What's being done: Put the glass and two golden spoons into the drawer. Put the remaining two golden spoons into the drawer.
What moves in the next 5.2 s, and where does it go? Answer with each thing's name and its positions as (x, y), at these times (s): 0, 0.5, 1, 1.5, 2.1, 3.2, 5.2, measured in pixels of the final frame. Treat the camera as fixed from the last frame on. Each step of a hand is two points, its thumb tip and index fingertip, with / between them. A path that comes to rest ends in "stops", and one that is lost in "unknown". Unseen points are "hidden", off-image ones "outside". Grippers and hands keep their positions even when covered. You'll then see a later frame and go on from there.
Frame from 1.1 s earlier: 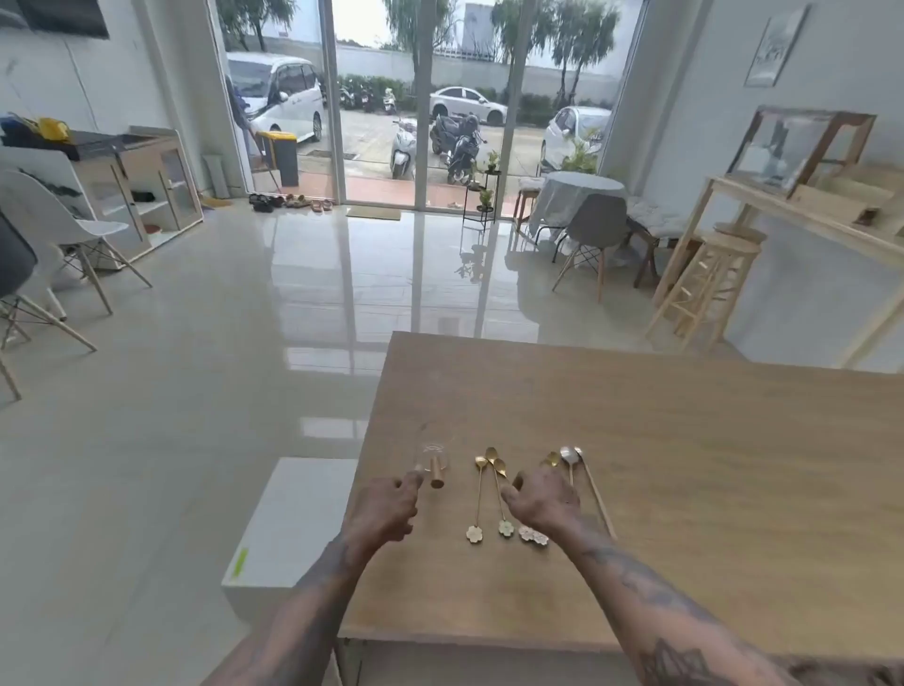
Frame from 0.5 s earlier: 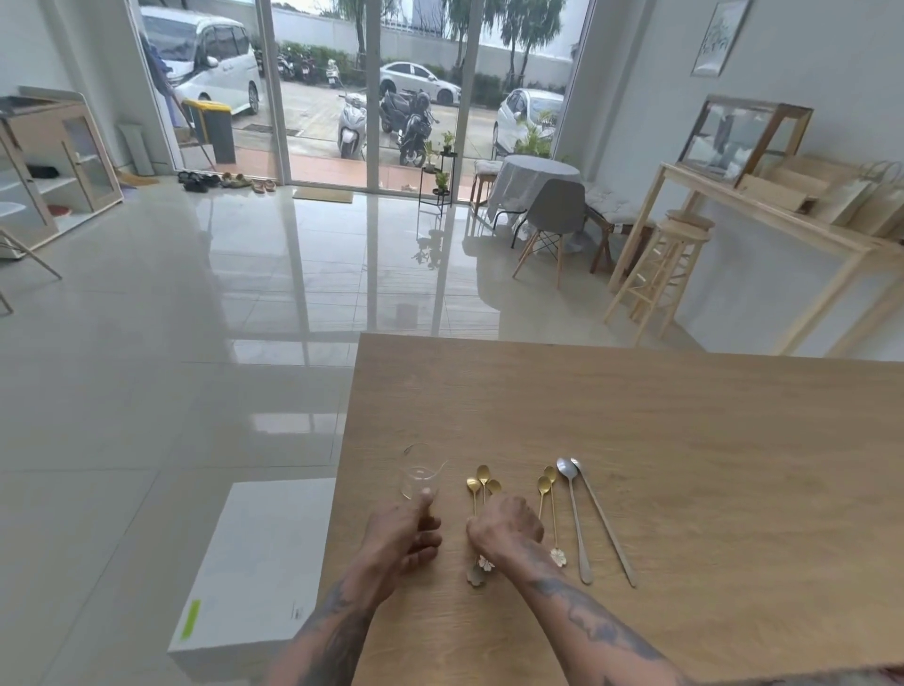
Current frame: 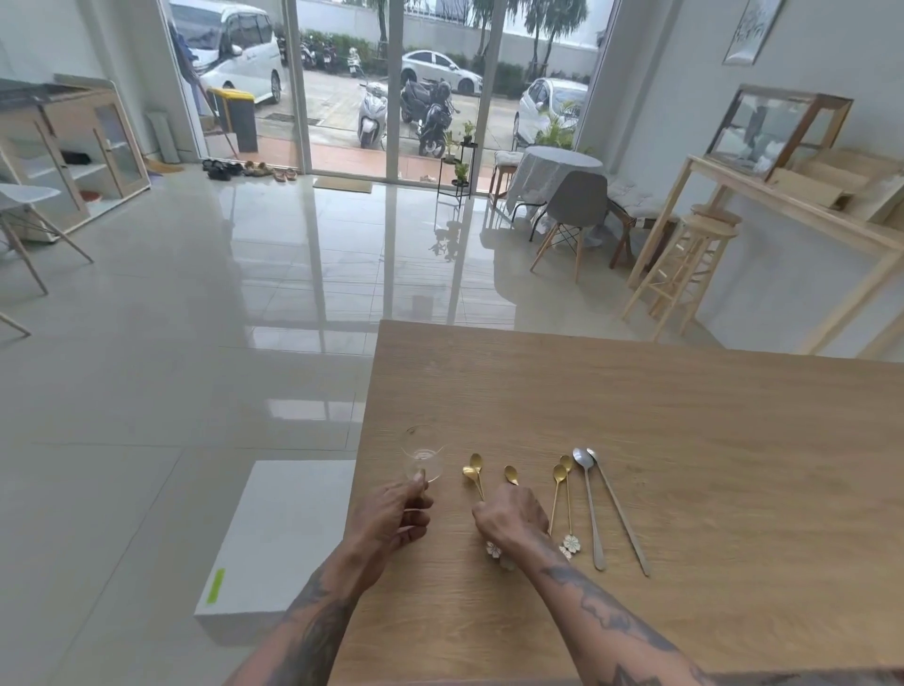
small glass cup with wooden handle: (422, 467) (423, 550) outside outside (403, 641) (406, 658) (406, 658)
pair of golden flower-handled spoons: (482, 499) (529, 595) outside outside (450, 642) (467, 664) (467, 664)
pair of golden flower-handled spoons: (541, 504) (541, 504) (541, 504) (541, 504) (541, 504) (541, 504) (497, 498)
golden flower-handled spoon: (569, 502) (569, 502) (569, 502) (569, 502) (569, 502) (569, 502) (574, 478)
left hand: (425, 472)/(434, 492) (429, 579)/(434, 592) outside outside (403, 656)/(408, 667) outside (511, 496)/(506, 512)
right hand: (497, 505)/(493, 517) (528, 589)/(549, 604) outside outside (454, 635)/(458, 649) (749, 678)/outside (577, 476)/(581, 481)

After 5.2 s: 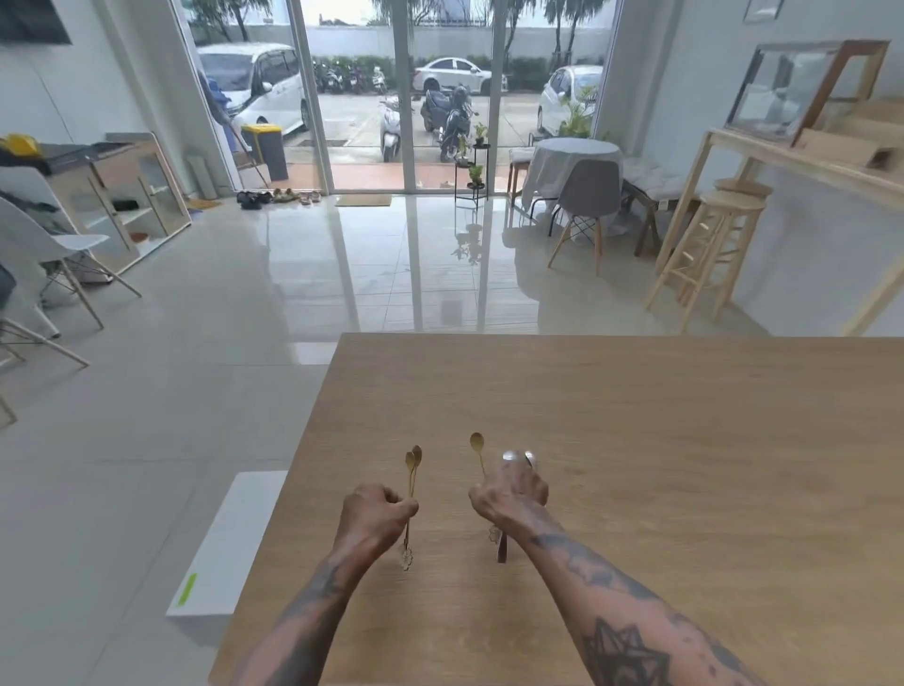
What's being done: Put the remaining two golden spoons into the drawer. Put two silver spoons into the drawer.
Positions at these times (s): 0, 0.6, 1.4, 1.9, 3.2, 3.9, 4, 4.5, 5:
pair of golden flower-handled spoons: (410, 505) (374, 532) outside outside outside stops
golden flower-handled spoon: (484, 482) (485, 499) outside outside (438, 685) stops
long slim silver spoon: (533, 467) (533, 467) (533, 467) (533, 467) (533, 467) (533, 467) (533, 467) (553, 509) (558, 501)
left hand: (414, 502)/(409, 519) (382, 533)/(374, 558) outside outside outside (483, 571)/(490, 568) (492, 556)/(497, 563) (518, 498)/(510, 514) (502, 500)/(499, 511)
right hand: (486, 481)/(490, 486) (479, 499)/(493, 542) outside outside outside (615, 598)/(618, 610) (589, 573)/(589, 582) (555, 495)/(555, 498) (554, 495)/(561, 501)

